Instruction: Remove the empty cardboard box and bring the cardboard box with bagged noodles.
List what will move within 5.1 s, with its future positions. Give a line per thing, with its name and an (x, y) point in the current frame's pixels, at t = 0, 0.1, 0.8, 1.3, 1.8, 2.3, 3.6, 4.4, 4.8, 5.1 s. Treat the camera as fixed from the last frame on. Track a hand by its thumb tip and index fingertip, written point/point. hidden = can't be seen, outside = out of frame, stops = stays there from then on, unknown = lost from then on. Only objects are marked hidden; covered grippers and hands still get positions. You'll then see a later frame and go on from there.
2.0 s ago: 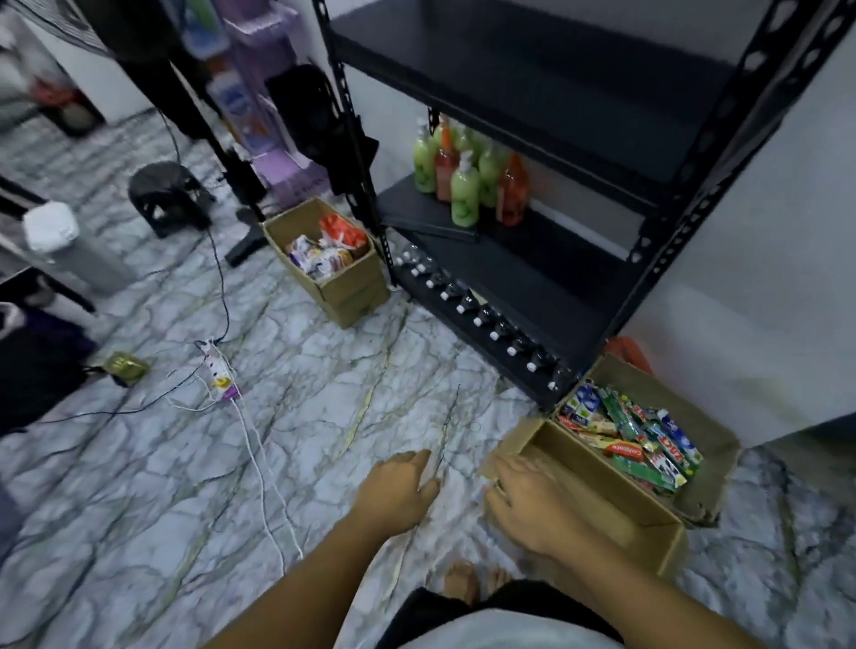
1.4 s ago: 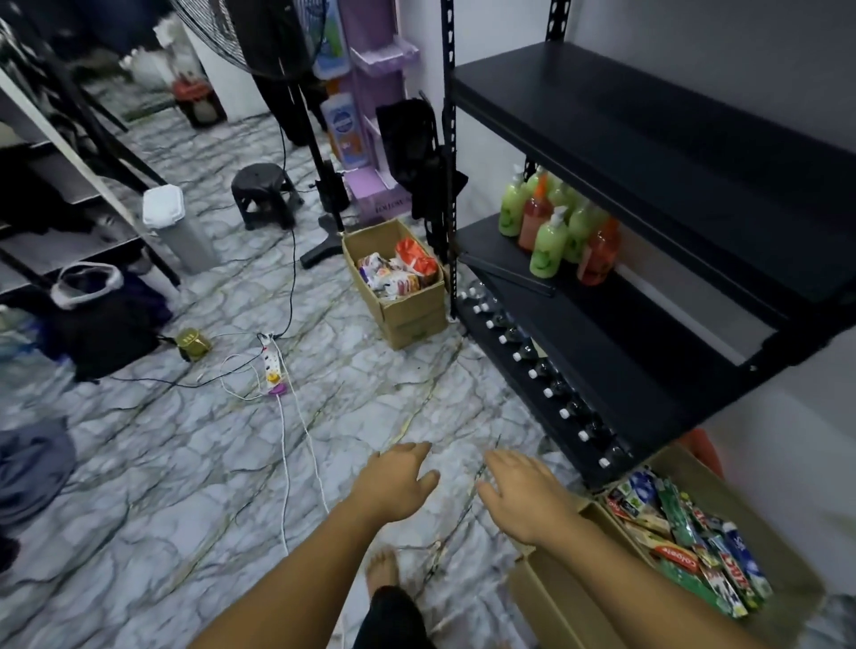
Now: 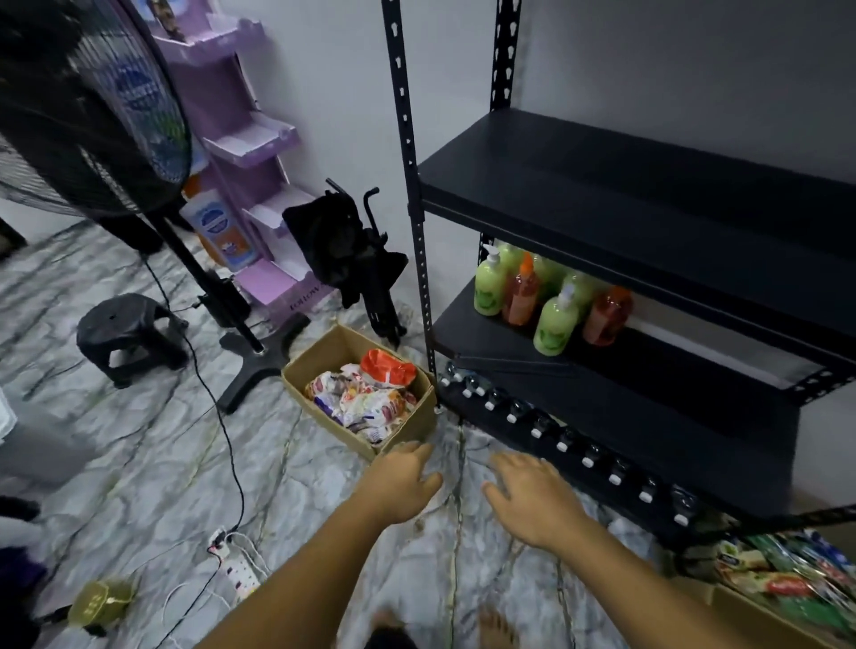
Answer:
cardboard box of bagged noodles: (358, 392) (358, 392) (358, 392) (358, 392) (358, 392) (358, 392) (365, 395) (323, 421) (301, 429) (287, 447)
red and white noodle bag: (384, 369) (384, 369) (384, 369) (384, 369) (384, 369) (384, 369) (383, 370) (352, 393) (335, 413) (312, 449)
blue and white noodle bag: (374, 408) (374, 408) (374, 408) (374, 408) (374, 408) (374, 408) (375, 407) (329, 441) (290, 462) (253, 486)
blue and white noodle bag: hidden hidden hidden hidden hidden hidden (359, 414) (306, 445) (250, 464) (205, 485)
left hand: (440, 472)/(429, 445) (437, 453)/(430, 427) (338, 380)/(338, 362) (281, 349)/(282, 337) (248, 329)/(255, 330) (271, 351)/(283, 341) (310, 356)/(320, 333) (270, 351)/(295, 330) (272, 339)/(305, 317) (294, 340)/(327, 328)
right hand: (486, 479)/(492, 454) (478, 462)/(486, 437) (376, 397)/(394, 383) (328, 364)/(348, 353) (290, 348)/(317, 343) (337, 387)/(362, 385) (395, 429)/(419, 403) (354, 481)/(388, 456) (286, 517)/(334, 509) (215, 558)/(259, 574)

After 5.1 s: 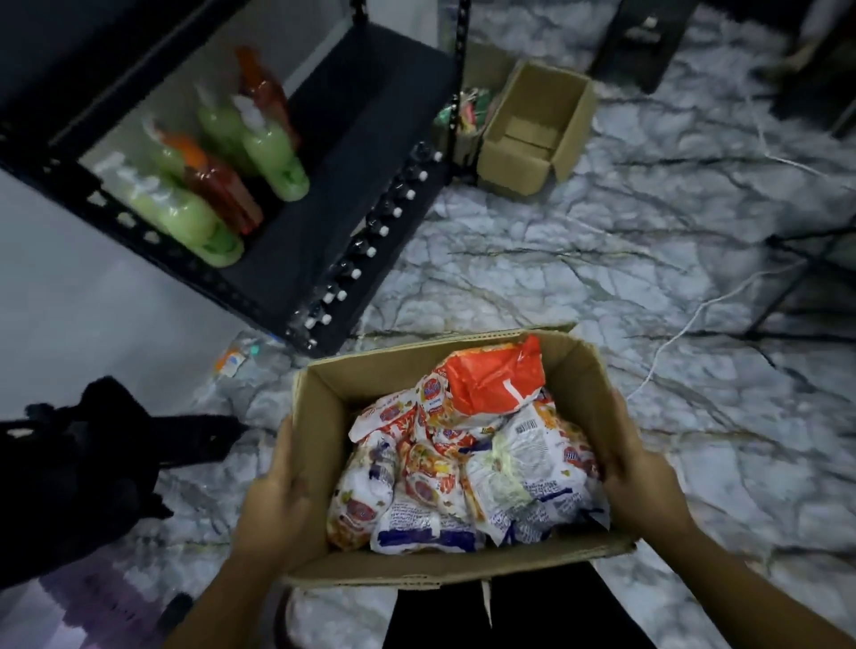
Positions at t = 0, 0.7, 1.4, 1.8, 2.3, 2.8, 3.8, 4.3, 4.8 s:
cardboard box of bagged noodles: (456, 459) (660, 420) (758, 298) (755, 205) (693, 144) (623, 152) (477, 208) (430, 232) (428, 239)
red and white noodle bag: (479, 387) (743, 386) (839, 257) (819, 154) (710, 84) (596, 101) (448, 178) (410, 205) (408, 210)
blue and white noodle bag: (527, 464) (733, 485) (826, 347) (823, 240) (760, 142) (668, 116) (500, 182) (450, 211) (450, 217)
blue and white noodle bag: (559, 511) (730, 549) (824, 401) (830, 288) (795, 172) (712, 118) (527, 176) (474, 210) (473, 216)
left hand: (300, 480)/(281, 420) (512, 339)/(547, 275) (619, 225)/(651, 165) (612, 165)/(628, 108) (574, 166)/(552, 117) (581, 231)/(520, 207) (442, 260)/(414, 270) (397, 278)/(374, 281) (397, 303)/(378, 295)
right hand: (618, 470)/(626, 395) (828, 559)/outside outside outside (832, 134)/(839, 63) (696, 84)/(661, 36) (517, 148)/(501, 134) (472, 184)/(457, 166) (469, 190)/(456, 168)

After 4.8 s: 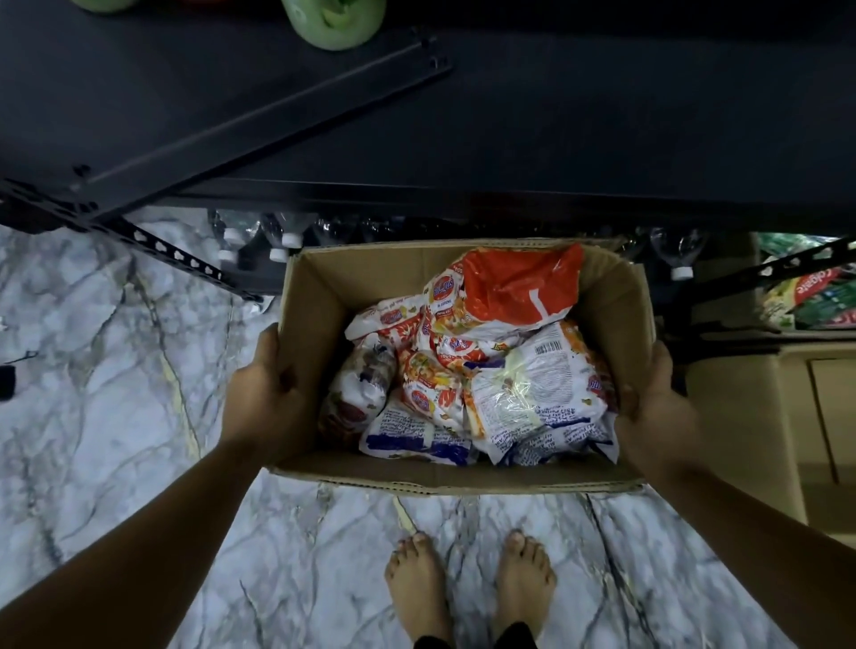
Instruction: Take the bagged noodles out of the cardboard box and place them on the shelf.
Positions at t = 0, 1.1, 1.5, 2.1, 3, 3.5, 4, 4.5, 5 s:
cardboard box of bagged noodles: (463, 365) (464, 383) stops
red and white noodle bag: (502, 294) (506, 305) (519, 303) (426, 350) (403, 348) (389, 355) (403, 339) (391, 347) (387, 358)
blue and white noodle bag: (535, 388) (526, 401) (529, 403) (530, 430) (503, 454) (523, 397) (520, 397) (511, 406) (521, 417)
blue and white noodle bag: (562, 440) (558, 475) stops
left hand: (282, 380)/(281, 335) (413, 367)/(381, 305) (489, 344)/(490, 265) (363, 334)/(357, 330) (390, 382)/(385, 333) (372, 401)/(360, 350) (414, 372)/(381, 339) (393, 389)/(377, 297) (413, 369)/(383, 305)
right hand: (625, 399)/(664, 345) (541, 389)/(563, 332) (526, 408)/(553, 346) (542, 471)/(563, 392) (533, 478)/(490, 414) (541, 418)/(587, 352) (503, 406)/(534, 323) (510, 412)/(509, 324) (531, 511)/(533, 501)

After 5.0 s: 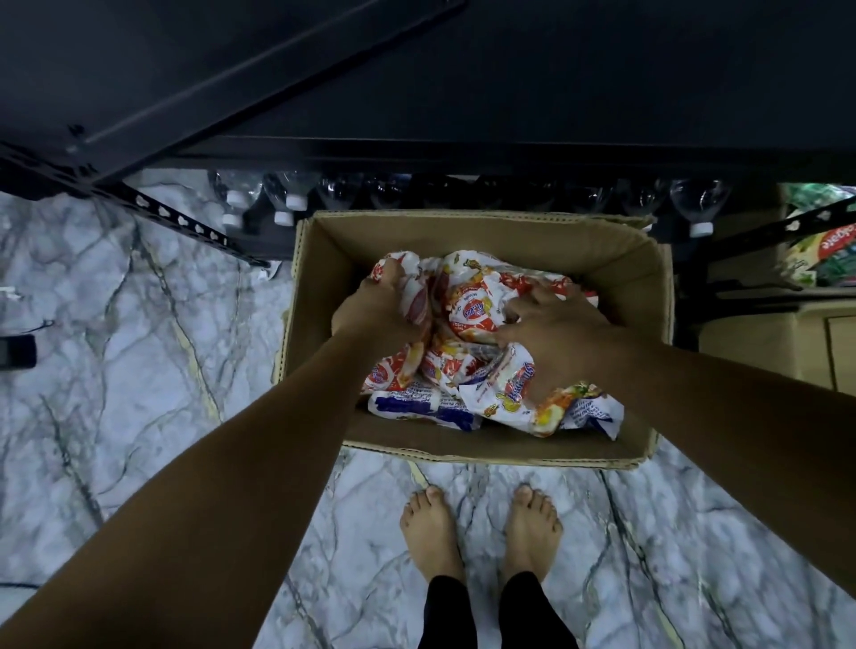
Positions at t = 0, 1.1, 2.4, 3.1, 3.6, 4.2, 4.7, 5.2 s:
red and white noodle bag: (399, 321) (397, 351) hidden hidden hidden hidden hidden hidden
blue and white noodle bag: (531, 377) (504, 363) hidden hidden hidden hidden hidden hidden
left hand: (424, 332)/(392, 268) (414, 413)/(421, 320) unknown
right hand: (539, 466)/(541, 456) (495, 408)/(468, 336) unknown

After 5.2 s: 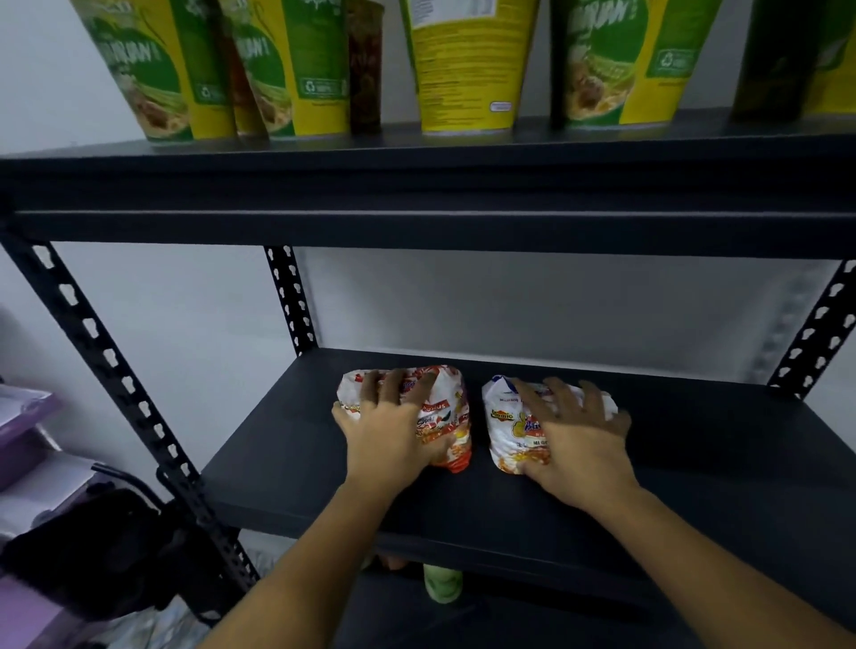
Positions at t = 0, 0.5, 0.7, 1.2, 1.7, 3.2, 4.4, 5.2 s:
red and white noodle bag: (408, 416) (350, 356) (345, 344) (342, 336) stops
blue and white noodle bag: (542, 424) (482, 391) (479, 390) (481, 391) (485, 394) (729, 371) (740, 366) (740, 366)
left hand: (453, 433)/(425, 368) (380, 373)/(360, 322) (373, 359)/(354, 311) (377, 349)/(357, 299) (424, 429)/(421, 396) (615, 444)/(597, 408) (615, 444)/(594, 407) (569, 547)/(551, 498)
right hand: (514, 462)/(521, 373) (458, 424)/(470, 345) (457, 426)/(471, 346) (461, 434)/(473, 352) (471, 425)/(474, 350) (707, 406)/(724, 343) (658, 483)/(664, 444) (638, 548)/(623, 498)

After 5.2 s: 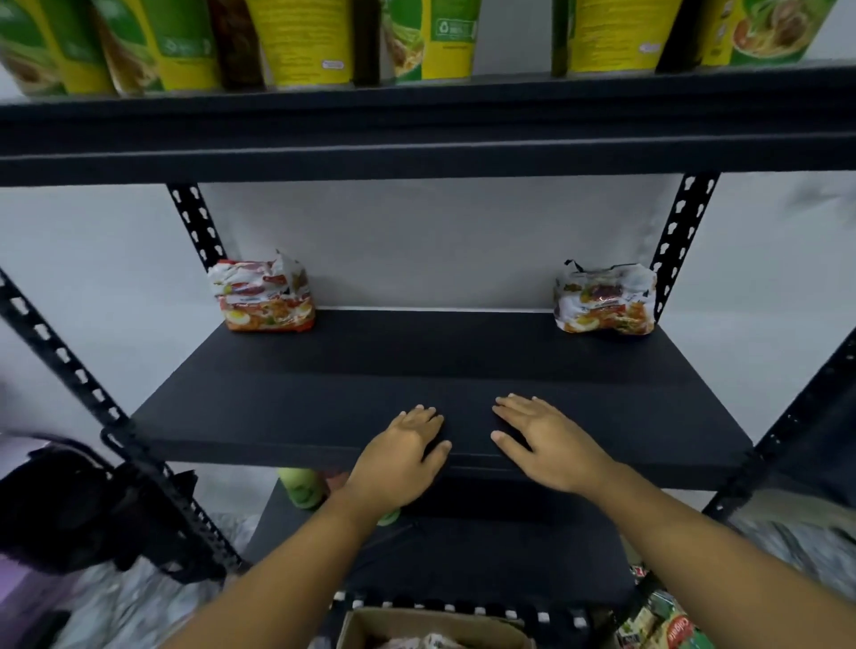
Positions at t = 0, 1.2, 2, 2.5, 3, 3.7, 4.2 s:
left hand: (445, 439)/(439, 407) outside outside outside outside outside outside/(414, 642)
right hand: (496, 432)/(495, 401) outside outside outside outside outside outside

